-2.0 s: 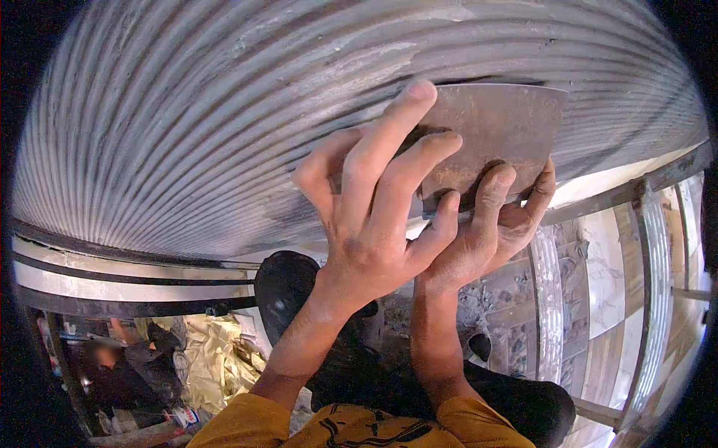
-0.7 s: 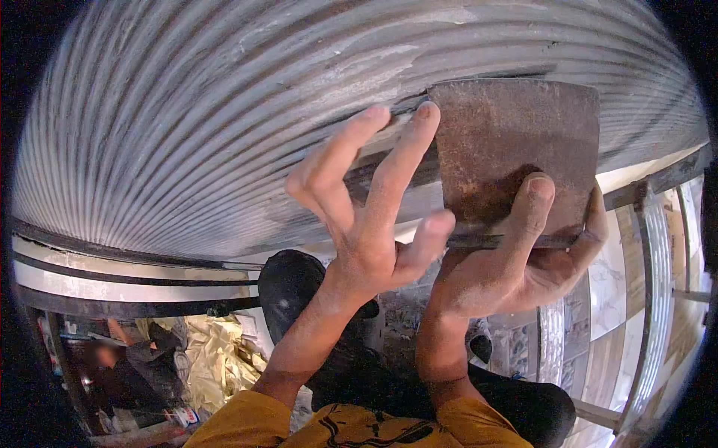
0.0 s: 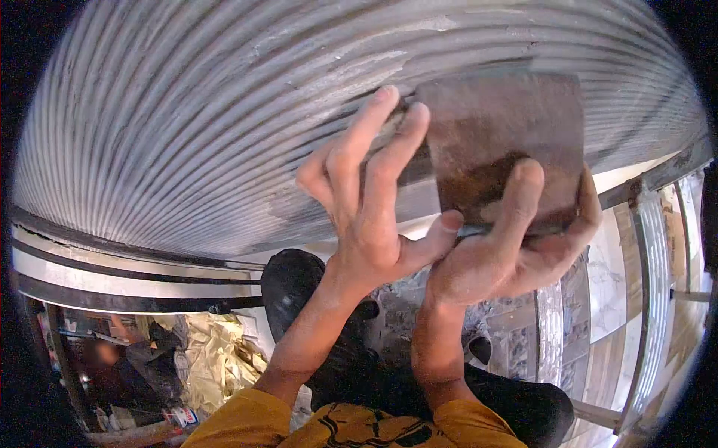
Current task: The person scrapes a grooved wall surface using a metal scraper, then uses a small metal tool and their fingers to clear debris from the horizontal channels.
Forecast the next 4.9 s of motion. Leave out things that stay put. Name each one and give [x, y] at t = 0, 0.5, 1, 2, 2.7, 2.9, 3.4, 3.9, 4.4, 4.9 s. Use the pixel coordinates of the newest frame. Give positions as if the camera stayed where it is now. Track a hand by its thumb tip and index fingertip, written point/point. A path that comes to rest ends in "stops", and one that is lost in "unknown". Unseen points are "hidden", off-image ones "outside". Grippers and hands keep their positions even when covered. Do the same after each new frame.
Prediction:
rusty rectangular metal scraper: [505, 150] [506, 144] [493, 134] [494, 149] [484, 168] [488, 169] [479, 167] [484, 172] [483, 177] [486, 159]
left hand: [471, 218]/[401, 111] [463, 208]/[411, 125] [448, 197]/[414, 163] [475, 256]/[440, 146] [461, 276]/[441, 159] [463, 275]/[443, 162] [456, 281]/[438, 160] [453, 288]/[437, 164] [445, 296]/[430, 156] [471, 245]/[427, 148]
right hand: [536, 164]/[579, 163] [539, 160]/[573, 156] [531, 155]/[558, 142] [529, 158]/[553, 170] [513, 174]/[527, 137] [504, 179]/[516, 142] [501, 182]/[514, 136] [523, 184]/[541, 148] [511, 188]/[555, 132] [512, 171]/[543, 135]

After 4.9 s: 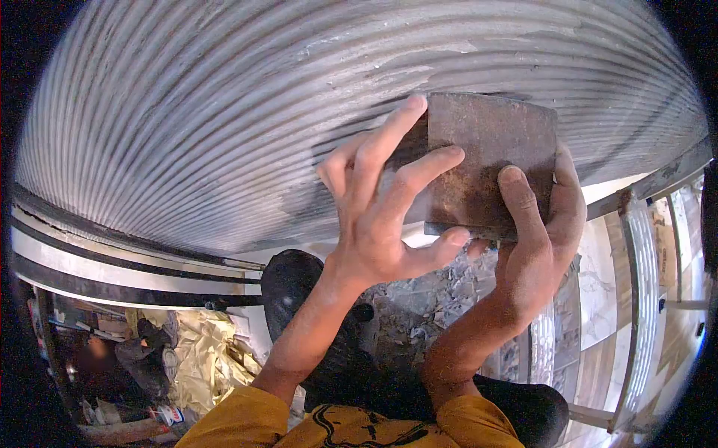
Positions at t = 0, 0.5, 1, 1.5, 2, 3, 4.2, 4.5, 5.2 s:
rusty rectangular metal scraper: [490, 164] [501, 154] [485, 164] [496, 156] [491, 158] [481, 169] [477, 175] [471, 170] [474, 169]
left hand: [476, 237]/[440, 151] [469, 216]/[446, 153] [473, 223]/[432, 145] [475, 213]/[424, 135] [485, 235]/[434, 147] [484, 266]/[434, 143] [464, 274]/[423, 143] [475, 252]/[423, 144] [477, 246]/[420, 152]
right hand: [512, 174]/[540, 145] [515, 160]/[542, 119] [504, 170]/[523, 142] [519, 163]/[542, 131] [501, 172]/[532, 122] [510, 169]/[533, 145] [506, 179]/[532, 145] [494, 182]/[523, 145] [489, 182]/[533, 142]

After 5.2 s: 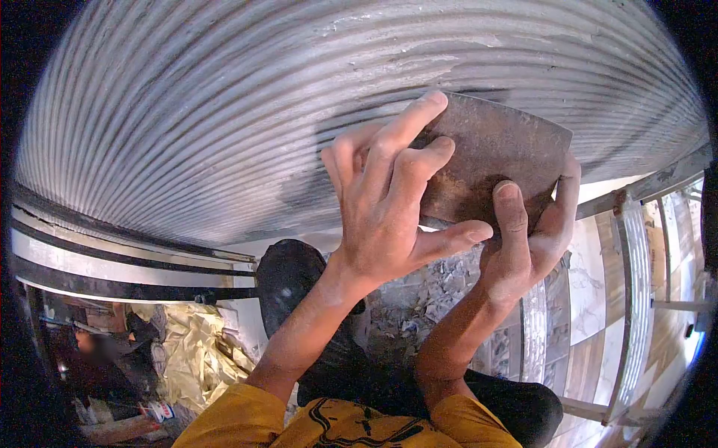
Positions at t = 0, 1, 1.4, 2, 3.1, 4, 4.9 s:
rusty rectangular metal scraper: [491, 162] [472, 158] [465, 147] [468, 147] [479, 150] [481, 144] [488, 143]
left hand: [492, 239]/[438, 142] [457, 231]/[436, 141] [446, 209]/[434, 137] unknown
right hand: [507, 176]/[547, 139] [490, 165]/[508, 140] [479, 154]/[498, 136] [482, 156]/[500, 136] [497, 161]/[515, 146] [495, 154]/[513, 138] [506, 152]/[527, 143]

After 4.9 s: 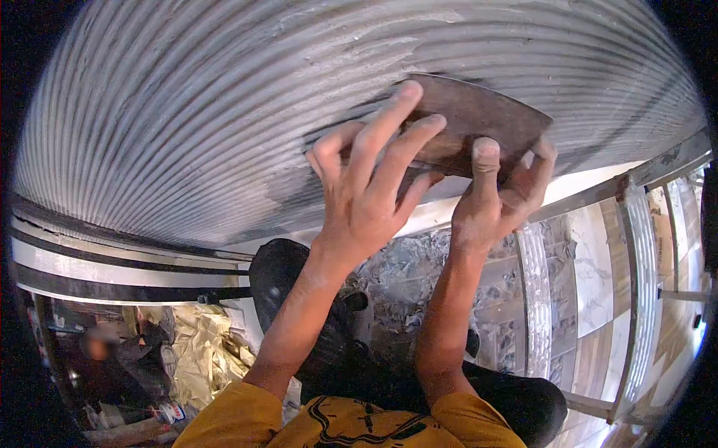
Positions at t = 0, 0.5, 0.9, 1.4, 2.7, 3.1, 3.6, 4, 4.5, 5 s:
rusty rectangular metal scraper: [469, 128] [477, 130] [469, 133] [479, 138] [475, 133] [465, 120] [489, 135] [470, 139] [456, 159] [458, 158]
left hand: [423, 179]/[432, 125] [432, 177]/[443, 131] [423, 182]/[438, 134] [433, 191]/[439, 136] [451, 209]/[430, 131] [437, 177]/[428, 126] [427, 180]/[433, 135] [442, 191]/[431, 128] [436, 269]/[430, 136] [428, 253]/[417, 125]
right hand: [487, 136]/[513, 126] [491, 146]/[523, 139] [494, 147]/[523, 133] [497, 146]/[523, 134] [500, 147]/[530, 121] [484, 125]/[510, 111] [512, 150]/[539, 136] [496, 148]/[512, 142] [489, 162]/[522, 130] [494, 164]/[523, 128]

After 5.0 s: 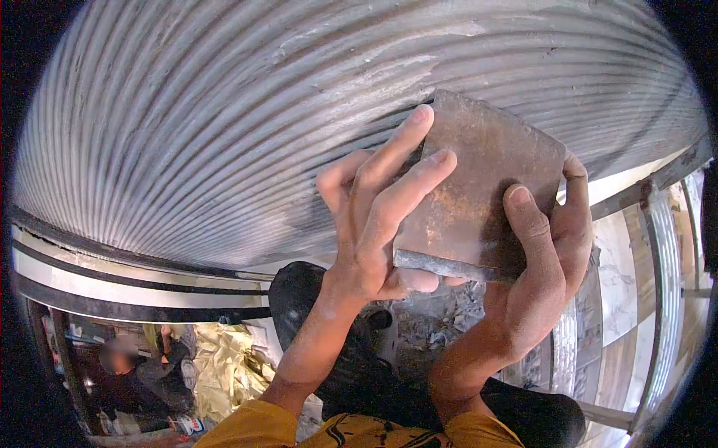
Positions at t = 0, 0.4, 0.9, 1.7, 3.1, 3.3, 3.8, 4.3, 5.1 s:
rusty rectangular metal scraper: [482, 186] [474, 188] [477, 189] [472, 187] [495, 155] [489, 163] [490, 158] [494, 167] [483, 168]
left hand: [453, 291]/[437, 152] [450, 292]/[431, 155] [453, 296]/[435, 159] [431, 299]/[429, 154] [440, 207]/[447, 151] [443, 212]/[452, 158] [451, 204]/[446, 146] [453, 210]/[446, 157] [442, 210]/[441, 155]
right hand: [521, 189]/[547, 145] [512, 192]/[540, 144] [515, 199]/[542, 147] [511, 194]/[541, 145] [511, 166]/[568, 130] [506, 178]/[560, 140] [515, 159]/[560, 121] [516, 166]/[563, 128] [507, 169]/[560, 133]

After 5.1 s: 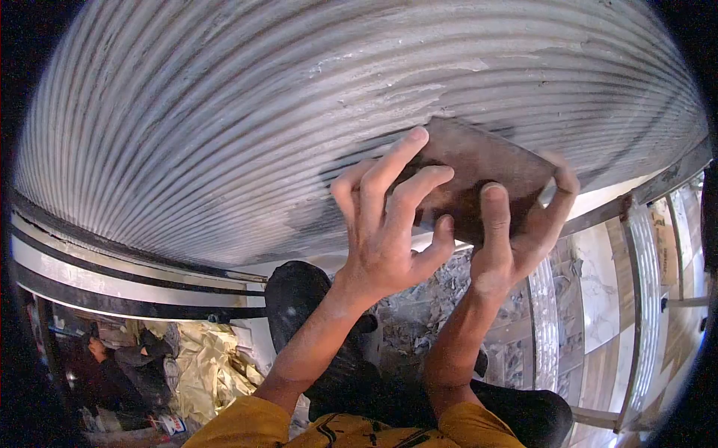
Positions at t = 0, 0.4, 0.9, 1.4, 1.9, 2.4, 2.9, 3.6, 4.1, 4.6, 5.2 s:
rusty rectangular metal scraper: [477, 181] [463, 180] [436, 180] [396, 186] [397, 185] [413, 184] [404, 189] [418, 180] [446, 208] [456, 201] [450, 206]
left hand: [438, 217]/[442, 169] [439, 217]/[441, 168] [427, 207]/[412, 180] [387, 198]/[362, 162] [387, 191]/[372, 154] [405, 190]/[398, 153] [394, 193]/[382, 150] [407, 184]/[408, 158] [427, 218]/[417, 179] [416, 198]/[401, 149] [414, 198]/[410, 150]
right hand: [498, 183]/[545, 154] [482, 178]/[518, 147] [457, 181]/[493, 149] [424, 187]/[465, 165] [422, 190]/[460, 169] [434, 199]/[470, 176] [431, 196]/[469, 174] [437, 204]/[476, 180] [486, 209]/[516, 178] [502, 190]/[516, 156] [497, 202]/[512, 168]

